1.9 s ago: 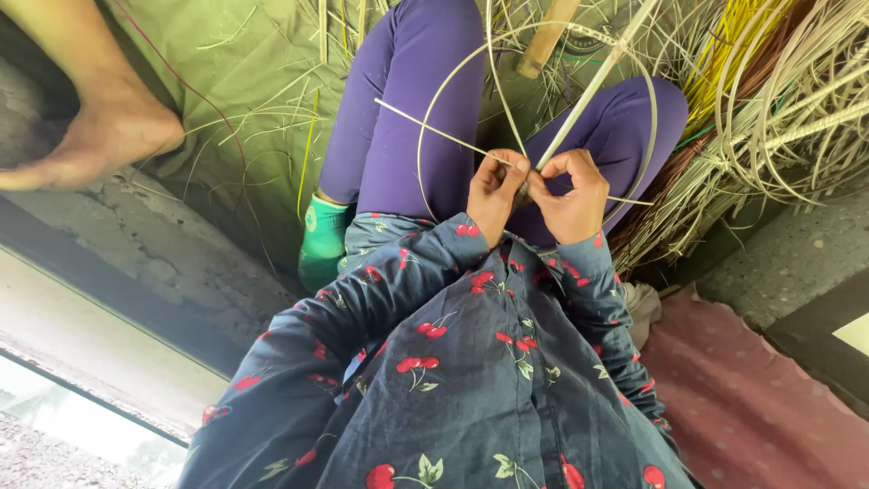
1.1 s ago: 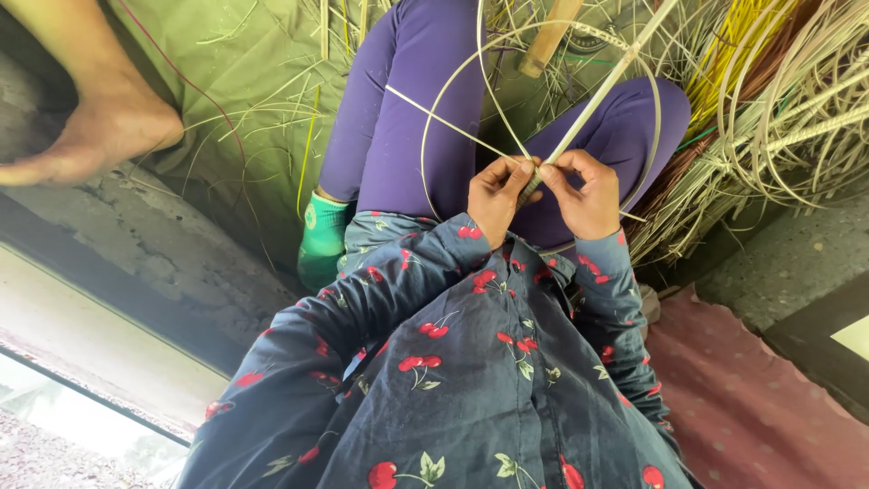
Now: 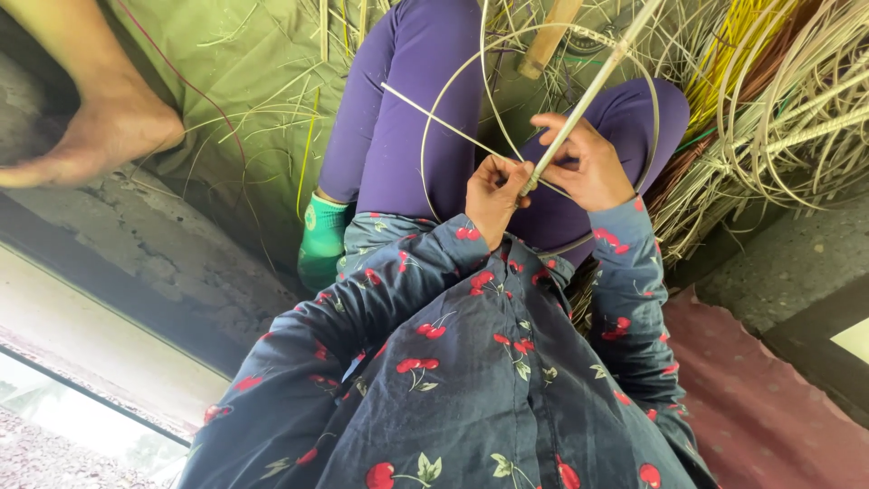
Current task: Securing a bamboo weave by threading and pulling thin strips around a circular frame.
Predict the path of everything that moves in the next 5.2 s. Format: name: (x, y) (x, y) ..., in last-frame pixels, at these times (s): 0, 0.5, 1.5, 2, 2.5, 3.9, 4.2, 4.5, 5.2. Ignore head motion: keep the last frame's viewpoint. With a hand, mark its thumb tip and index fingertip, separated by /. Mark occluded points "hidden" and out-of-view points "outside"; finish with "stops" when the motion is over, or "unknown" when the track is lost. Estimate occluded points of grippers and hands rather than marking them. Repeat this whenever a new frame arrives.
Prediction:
circular bamboo frame with cross sticks: (538, 171) (535, 168) (521, 159) (526, 164) (532, 163) (532, 154) (528, 154) (529, 154) (531, 163)
thin bamboo weaving strip: (487, 88) (533, 88) (582, 120) (587, 121) (564, 142) (493, 86) (491, 87) (493, 86) (506, 103)
left hand: (529, 165)/(518, 175) (528, 166)/(527, 162) (514, 162)/(517, 162) (519, 166)/(521, 170) (524, 166)/(528, 163) (521, 155)/(521, 157) (518, 155)/(520, 155) (515, 153)/(520, 158) (524, 156)/(507, 158)
right hand: (534, 170)/(536, 120) (538, 175)/(534, 170) (548, 187)/(572, 167) (542, 185)/(539, 173) (571, 190)/(571, 176) (534, 163)/(538, 162) (531, 162)/(533, 163) (531, 163)/(532, 164) (528, 159)/(511, 150)

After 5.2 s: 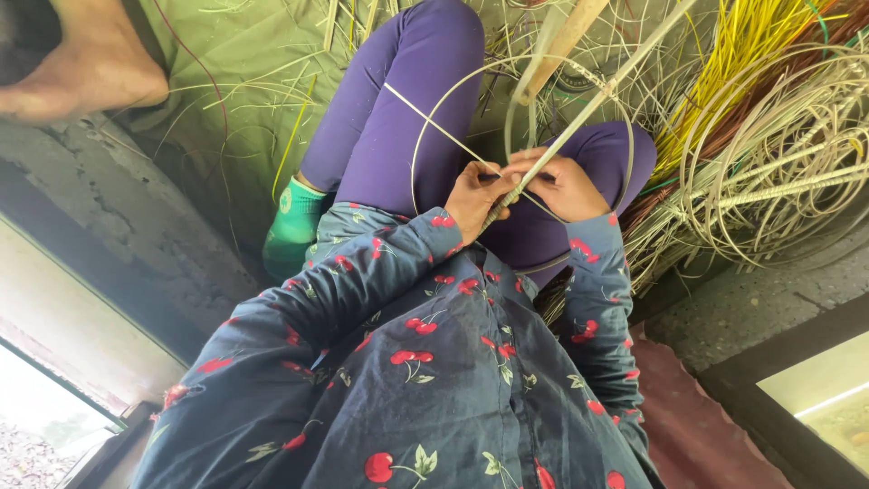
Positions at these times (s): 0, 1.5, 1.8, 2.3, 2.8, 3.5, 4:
circular bamboo frame with cross sticks: (521, 183) (517, 176) (504, 166) (515, 171) (522, 180) (513, 183) (532, 193)
thin bamboo weaving strip: (511, 122) (512, 127) (543, 142) (559, 156) (647, 75) (424, 105) (518, 72)
left hand: (518, 175)/(499, 174) (516, 171)/(504, 165) (503, 166)/(500, 166) (509, 172)/(513, 164) (523, 176)/(521, 183) (515, 170)/(505, 178) (534, 194)/(541, 184)
right hand: (521, 179)/(507, 167) (536, 164)/(525, 144) (525, 179)/(525, 172) (595, 157)/(568, 165) (777, 115)/(749, 69) (528, 177)/(526, 172) (539, 145)/(528, 147)

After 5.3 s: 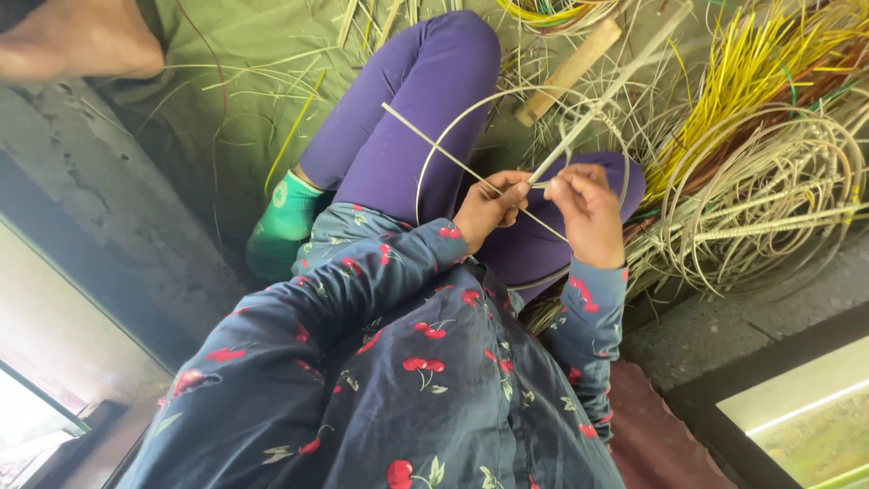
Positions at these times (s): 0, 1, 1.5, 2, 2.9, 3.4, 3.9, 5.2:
thin bamboo weaving strip: (565, 149) (600, 119) (526, 131) (603, 126) (565, 85) (561, 120) (606, 183) (589, 171)
left hand: (525, 188)/(530, 180) (520, 177)/(525, 193) (527, 179)/(514, 191) (531, 187)/(540, 173) (528, 169)/(530, 172) (528, 169)/(519, 175) (519, 164)/(522, 170) (550, 189)/(550, 197)
right hand: (555, 183)/(549, 194) (693, 143)/(739, 110) (522, 178)/(509, 159) (560, 160)/(547, 159) (623, 158)/(626, 119) (534, 181)/(536, 171) (660, 202)/(687, 170) (566, 170)/(555, 165)

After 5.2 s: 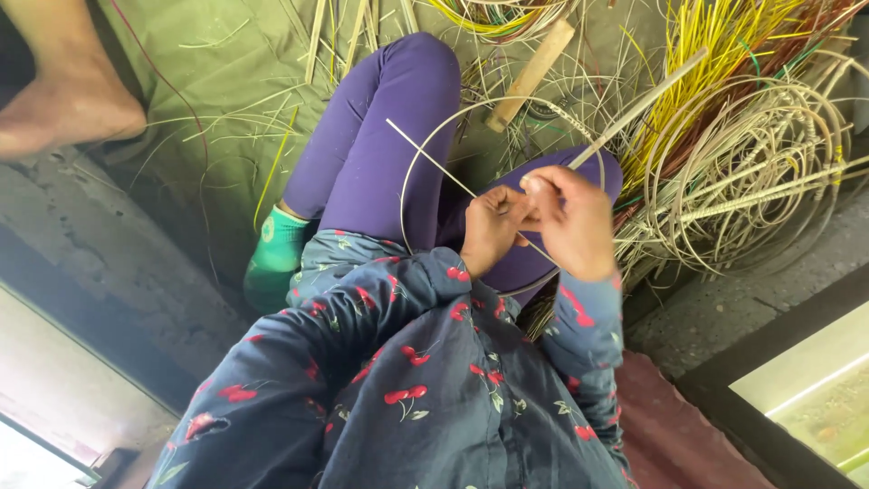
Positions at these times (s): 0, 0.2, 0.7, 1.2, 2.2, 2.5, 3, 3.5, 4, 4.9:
circular bamboo frame with cross sticks: (509, 204) (514, 200) (507, 202) (491, 190) (497, 206) (500, 203) (495, 204) (488, 189) (499, 204) (506, 205)
thin bamboo weaving strip: (557, 183) (543, 138) (503, 134) (587, 191) (514, 178) (493, 160) (570, 171) (560, 171) (520, 175) (510, 136)
left hand: (528, 201)/(530, 208) (522, 192)/(515, 206) (514, 191)/(511, 205) (492, 181)/(499, 178) (513, 191)/(517, 198) (510, 188)/(512, 204) (507, 189)/(510, 189) (493, 178)/(498, 179) (507, 197)/(513, 197) (517, 195)/(509, 204)
right hand: (535, 184)/(524, 180) (701, 216)/(753, 197) (517, 188)/(503, 167) (628, 188)/(643, 206) (513, 182)/(502, 178) (554, 173)/(541, 154) (601, 166)/(598, 166) (581, 169)/(574, 144) (518, 180)/(507, 176) (517, 191)/(504, 183)

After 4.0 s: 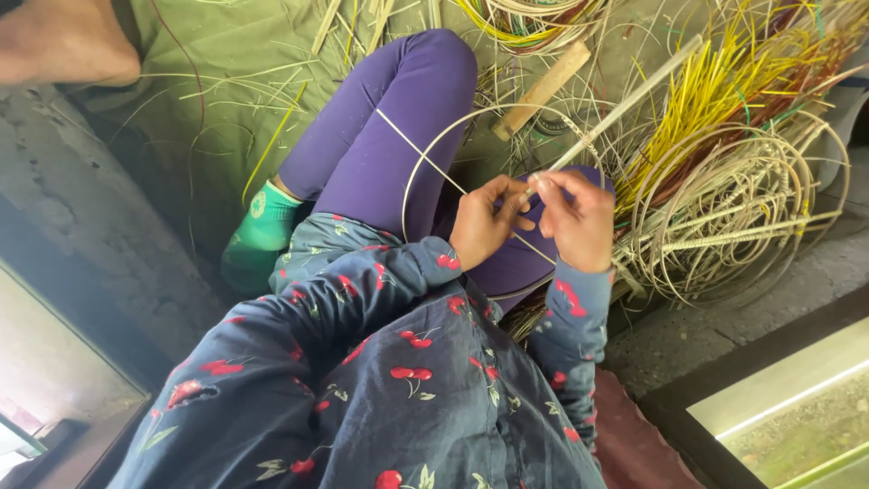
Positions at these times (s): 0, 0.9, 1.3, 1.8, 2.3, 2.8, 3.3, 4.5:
thin bamboo weaving strip: (543, 177) (531, 138) (547, 172) (536, 121) (616, 157) (552, 170) (588, 130) (554, 204)
left hand: (522, 197)/(528, 198) (531, 196)/(520, 205) (529, 186)/(530, 188) (519, 162)/(524, 184) (521, 165)/(512, 156) (536, 191)/(538, 198) (538, 186)/(525, 184) (530, 195)/(543, 186)
right hand: (540, 181)/(530, 176) (530, 193)/(517, 184) (537, 181)/(531, 180) (564, 181)/(555, 166) (544, 181)/(544, 179) (546, 177)/(537, 184) (675, 236)/(681, 220) (568, 215)/(559, 213)

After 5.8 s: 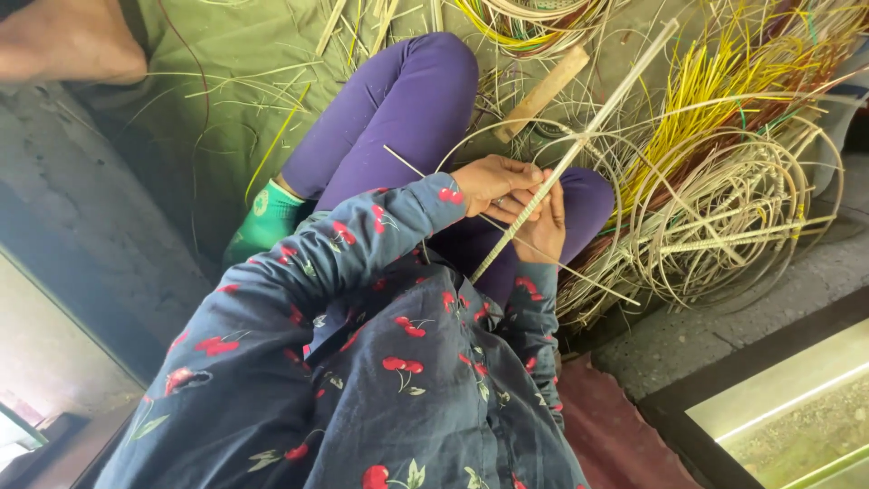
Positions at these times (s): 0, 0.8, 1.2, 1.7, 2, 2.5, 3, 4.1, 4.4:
circular bamboo frame with cross sticks: (523, 217) (540, 229) (516, 219) (497, 204) (513, 200) (527, 210) (545, 238) (533, 223) (521, 218)
thin bamboo weaving strip: (584, 133) (584, 157) (598, 210) (608, 188) (620, 195) (634, 216) (638, 260) (631, 240) (626, 237)
left hand: (545, 171)/(542, 189) (559, 211)/(559, 210) (544, 195)/(537, 199) (511, 163)/(514, 167) (538, 168)/(539, 173) (550, 184)/(544, 186) (568, 237)/(567, 244) (556, 207)/(550, 214) (551, 203)/(545, 210)
right hand: (551, 195)/(554, 168) (592, 198)/(582, 199) (623, 217)/(647, 208) (582, 210)/(611, 201) (571, 275)/(584, 267) (550, 250)/(551, 242) (510, 268)/(502, 271) (494, 237)/(487, 236) (470, 234)/(474, 228)

